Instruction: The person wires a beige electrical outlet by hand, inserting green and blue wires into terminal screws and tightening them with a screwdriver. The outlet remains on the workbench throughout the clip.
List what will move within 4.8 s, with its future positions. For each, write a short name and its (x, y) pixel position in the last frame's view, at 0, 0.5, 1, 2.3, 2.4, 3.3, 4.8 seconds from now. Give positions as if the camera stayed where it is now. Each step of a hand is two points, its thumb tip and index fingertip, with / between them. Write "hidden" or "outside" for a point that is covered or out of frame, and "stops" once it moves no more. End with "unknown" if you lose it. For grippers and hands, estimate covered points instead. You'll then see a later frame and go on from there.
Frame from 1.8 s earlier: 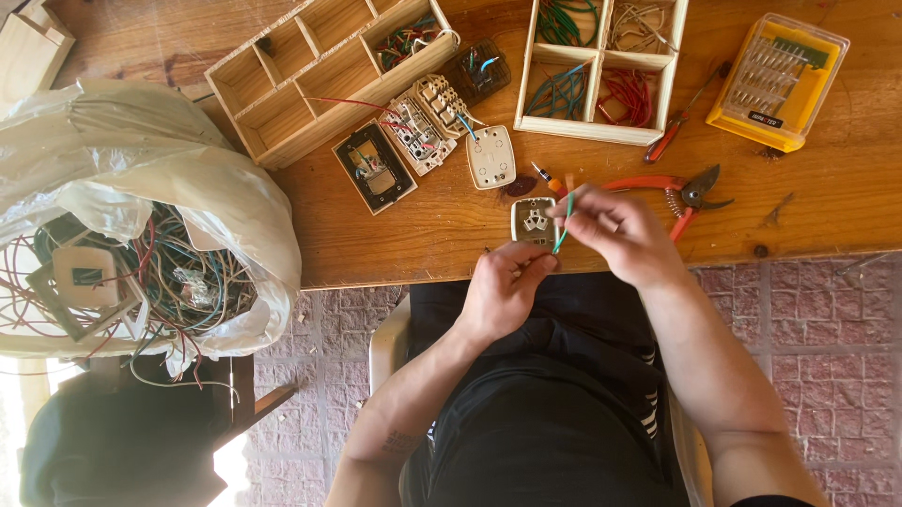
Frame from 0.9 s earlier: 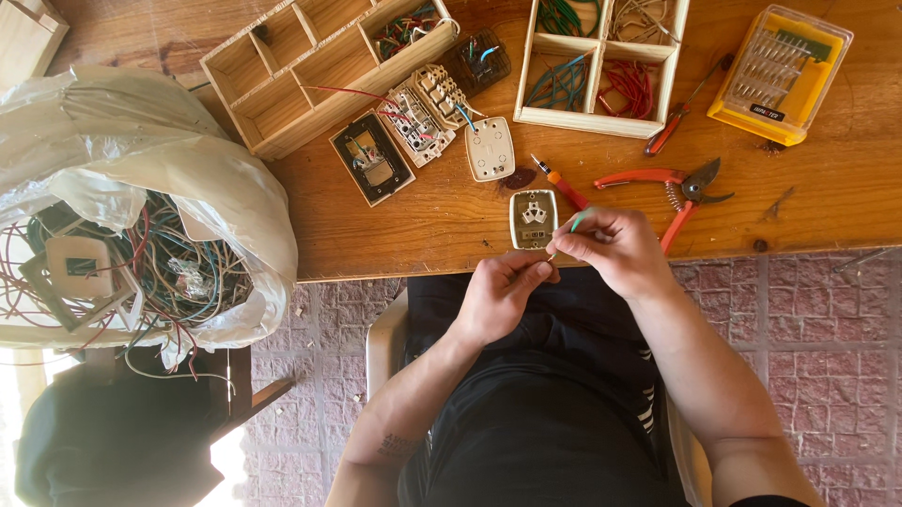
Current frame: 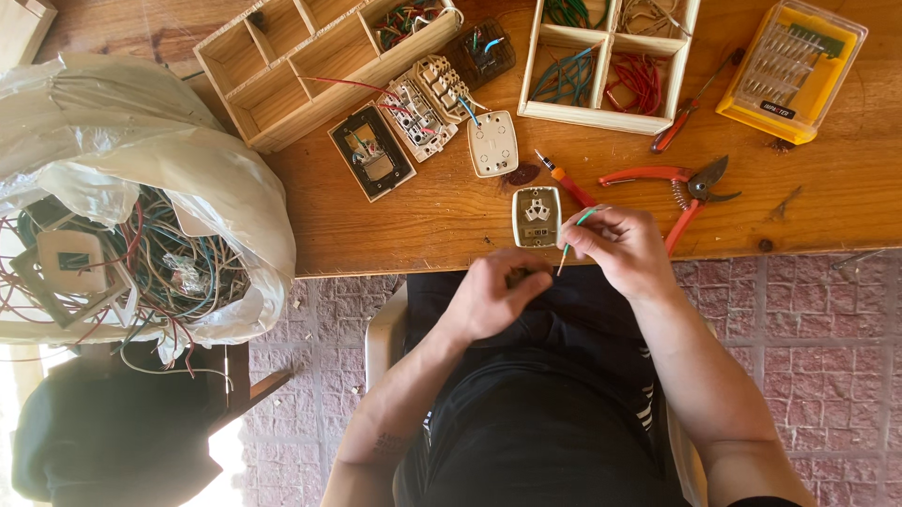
short green wire: (574, 232) (574, 239) (567, 235) (560, 231) (558, 232) (564, 230) (581, 213)
left hand: (549, 277)/(551, 269) (564, 264)/(566, 267) (552, 268)/(557, 270) (540, 262)/(542, 257) (539, 260)/(543, 256) (541, 261)/(540, 259) (544, 268)/(547, 264)
right hand: (565, 235)/(569, 234) (565, 246)/(549, 239) (555, 250)/(551, 252) (542, 240)/(531, 241) (544, 235)/(537, 234) (546, 243)/(538, 240) (554, 220)/(567, 228)

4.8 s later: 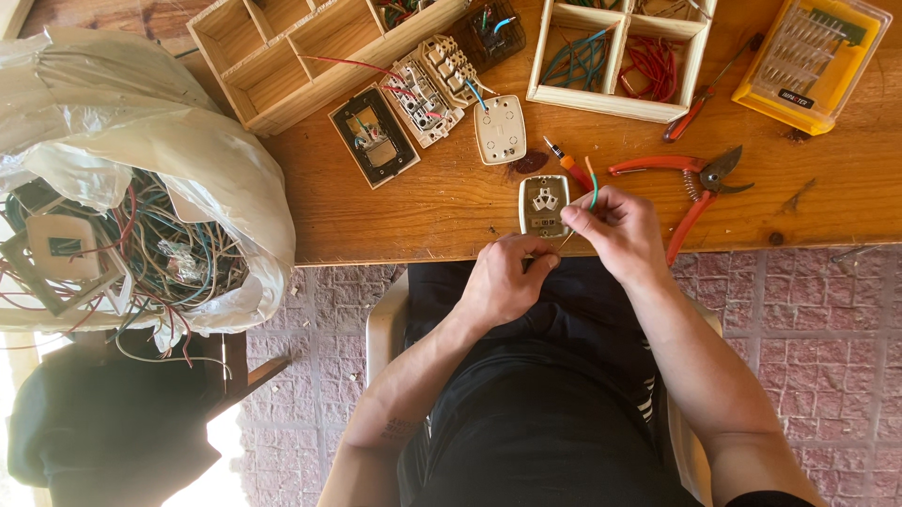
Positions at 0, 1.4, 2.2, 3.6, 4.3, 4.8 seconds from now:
short green wire: (591, 204) (577, 191) (568, 213) (556, 232) stops
left hand: (551, 260)/(555, 256) (554, 218)/(556, 208) (550, 224)/(552, 212) (523, 240)/(523, 238) (521, 230)/(522, 229) (511, 231)/(512, 233)
right hand: (562, 211)/(575, 219) (557, 203)/(556, 200) (547, 214)/(540, 200) (538, 230)/(539, 232) (541, 227)/(542, 233) (533, 228)/(540, 234)

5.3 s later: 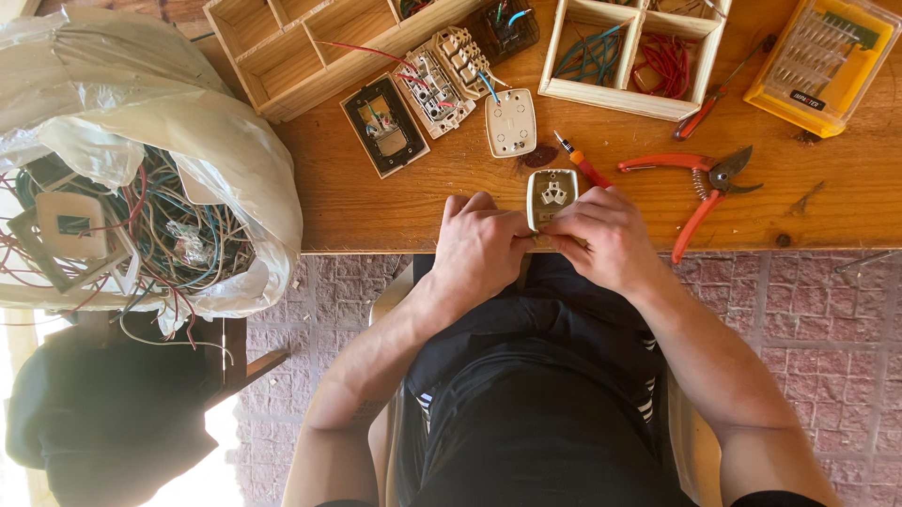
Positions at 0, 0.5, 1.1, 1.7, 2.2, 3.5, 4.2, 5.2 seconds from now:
short green wire: (561, 234) (555, 235) (557, 230) (555, 214) (554, 211) (565, 166) (584, 155) (567, 201)
left hand: (530, 245)/(522, 239) (521, 238)/(517, 238) (525, 233)/(521, 231) (509, 219)/(514, 225) (557, 192)/(553, 182) (547, 177)/(550, 154) (557, 178)/(559, 169) (554, 182)/(556, 178)
right hand: (542, 232)/(550, 232) (536, 233)/(540, 237) (550, 224)/(551, 227) (551, 212)/(556, 212) (553, 213)/(552, 209) (571, 158)/(564, 158) (576, 159)/(574, 156) (558, 177)/(552, 175)

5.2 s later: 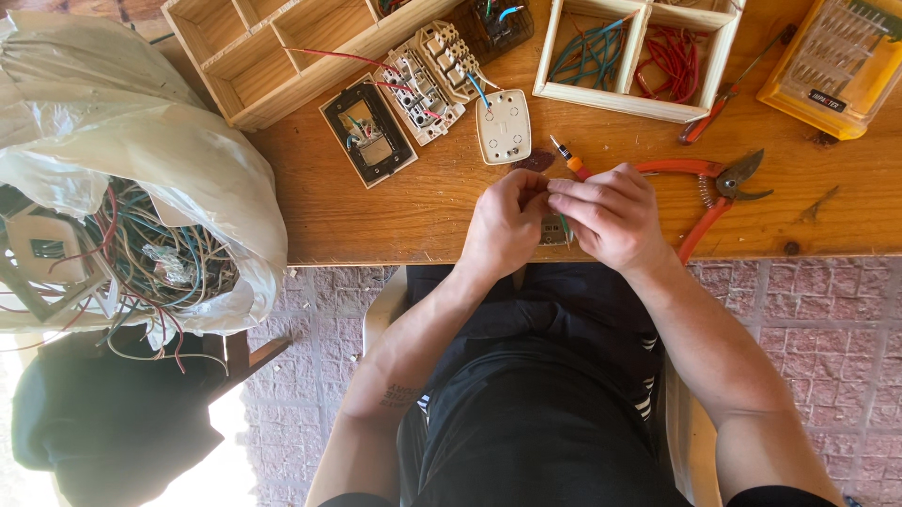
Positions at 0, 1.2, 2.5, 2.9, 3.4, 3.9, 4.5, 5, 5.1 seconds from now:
short green wire: (562, 220) (559, 232) (569, 215) (575, 221) (572, 219) (576, 217) (580, 237) (573, 237) (570, 238)
left hand: (549, 196)/(552, 190) (543, 208)/(547, 198) (552, 252)/(527, 182) (553, 248)/(530, 186) (554, 246)/(529, 186) (555, 244)/(529, 188) (546, 244)/(531, 203) stops
right hand: (552, 198)/(546, 197) (552, 204)/(548, 211) (568, 191)/(567, 201) (566, 194)/(561, 205) (559, 195)/(559, 205) (567, 190)/(567, 200) (562, 213)/(562, 221) (572, 227)/(568, 235) (567, 229)/(563, 238)

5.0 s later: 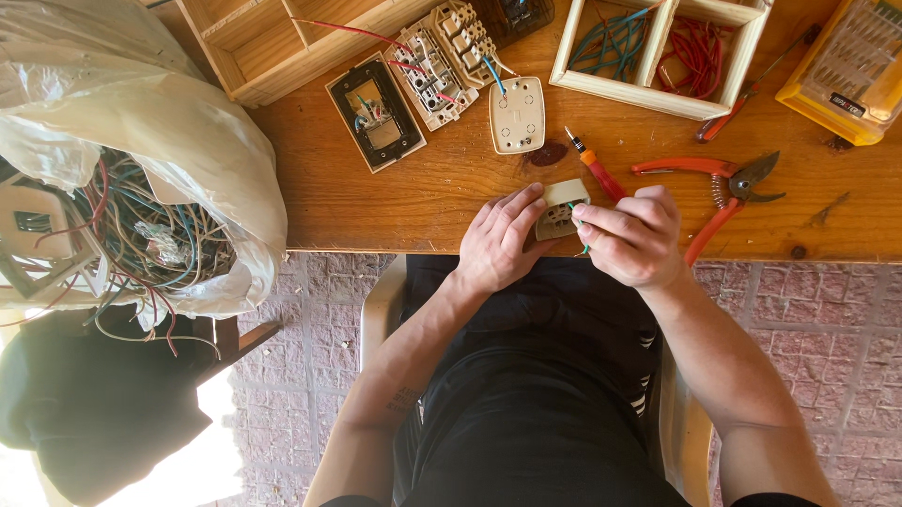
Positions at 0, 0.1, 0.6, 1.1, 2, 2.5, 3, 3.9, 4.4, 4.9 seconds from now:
short green wire: (585, 232) (582, 233) (590, 221) (586, 199) (570, 176) (631, 131) (601, 183) (640, 185) (601, 203) (601, 210)
beige electrical outlet: (561, 210) (560, 209) (556, 205) (558, 200) (556, 194) stops
left hand: (553, 234)/(542, 200) (552, 232)/(541, 199) (556, 232)/(538, 190) (554, 236)/(538, 172) (555, 234)/(530, 162) (545, 236)/(527, 155) (564, 196)/(571, 208) (533, 218)/(522, 212) (570, 245)/(572, 241) (556, 240)/(554, 235)
right hand: (585, 222)/(580, 230) (580, 223)/(576, 232) (572, 200)/(576, 210) (579, 176)/(579, 187) (574, 171)/(568, 170) (611, 129)/(613, 126) (577, 190)/(578, 182) (617, 181)/(621, 183) (571, 206)/(574, 201) (573, 222)/(578, 220)

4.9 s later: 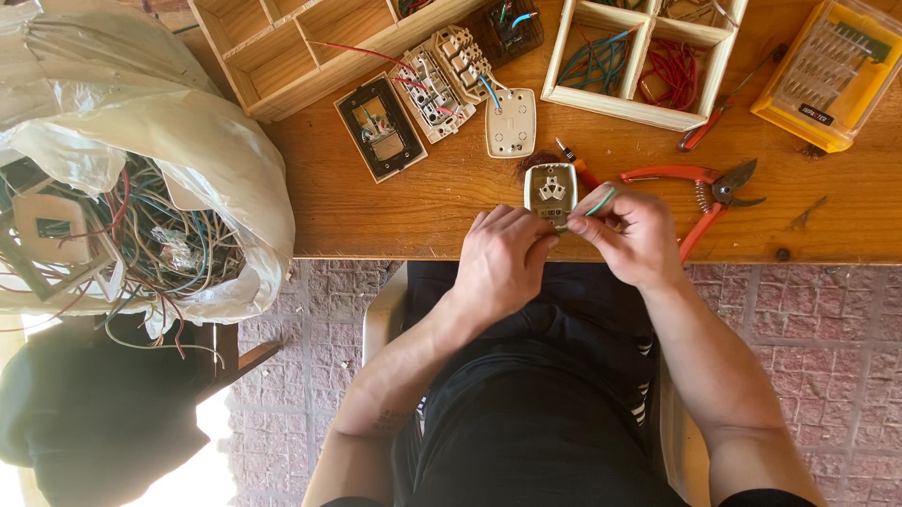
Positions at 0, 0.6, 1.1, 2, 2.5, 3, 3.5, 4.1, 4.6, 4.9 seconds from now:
short green wire: (593, 210) (593, 207) (588, 213) (592, 210) (615, 191) (615, 194) (596, 194) (588, 200) (586, 207) (619, 164)
left hand: (552, 239)/(551, 235) (554, 236)/(555, 235) (552, 239)/(555, 239) (548, 234)/(552, 232) (547, 228)/(550, 226) (524, 225)/(516, 236) (546, 222)/(549, 218) (555, 210)/(558, 207) (553, 184)/(558, 183) (532, 181)/(535, 176)
right hand: (567, 222)/(572, 221) (570, 214)/(575, 214) (570, 223)/(570, 215) (562, 218)/(555, 208) (581, 199)/(569, 202) (594, 198)/(577, 179) (572, 205)/(567, 183) (563, 202)/(566, 189) (557, 200)/(553, 185) (620, 166)/(603, 141)

